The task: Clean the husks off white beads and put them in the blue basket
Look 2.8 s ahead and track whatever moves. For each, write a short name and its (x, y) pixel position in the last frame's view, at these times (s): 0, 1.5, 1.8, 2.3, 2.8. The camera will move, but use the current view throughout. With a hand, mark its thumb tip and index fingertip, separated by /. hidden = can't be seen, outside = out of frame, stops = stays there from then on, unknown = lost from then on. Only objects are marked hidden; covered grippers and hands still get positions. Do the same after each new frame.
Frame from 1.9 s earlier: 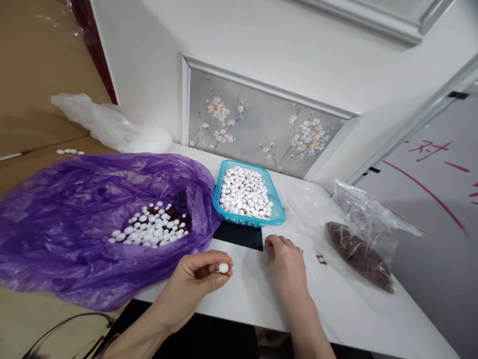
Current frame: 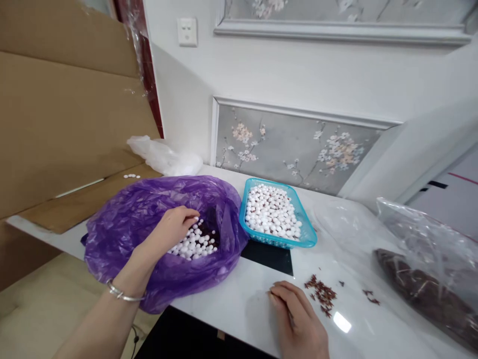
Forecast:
white bead: hidden (254, 282) (253, 275) (252, 271) (255, 276)
left hand: (198, 220)/(202, 220) (254, 274)/(257, 285) (253, 266)/(256, 278) (253, 265)/(256, 275) (254, 267)/(258, 278)
right hand: (277, 296)/(271, 293) (258, 285)/(257, 294) (258, 282)/(257, 288) (261, 284)/(261, 291) (260, 284)/(260, 292)

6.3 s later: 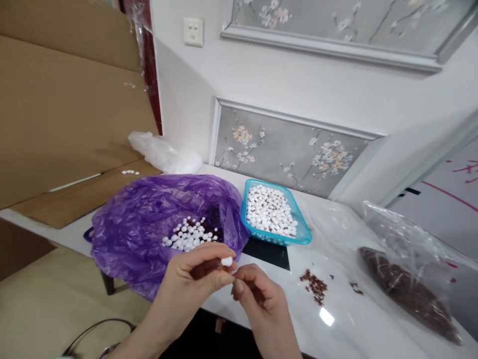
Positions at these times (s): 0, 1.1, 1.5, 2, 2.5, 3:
white bead: (226, 261) (217, 251) (214, 260) stops
left hand: (231, 272)/(231, 260) (219, 256)/(219, 247) (217, 268)/(216, 261) (213, 264)/(218, 257) stops

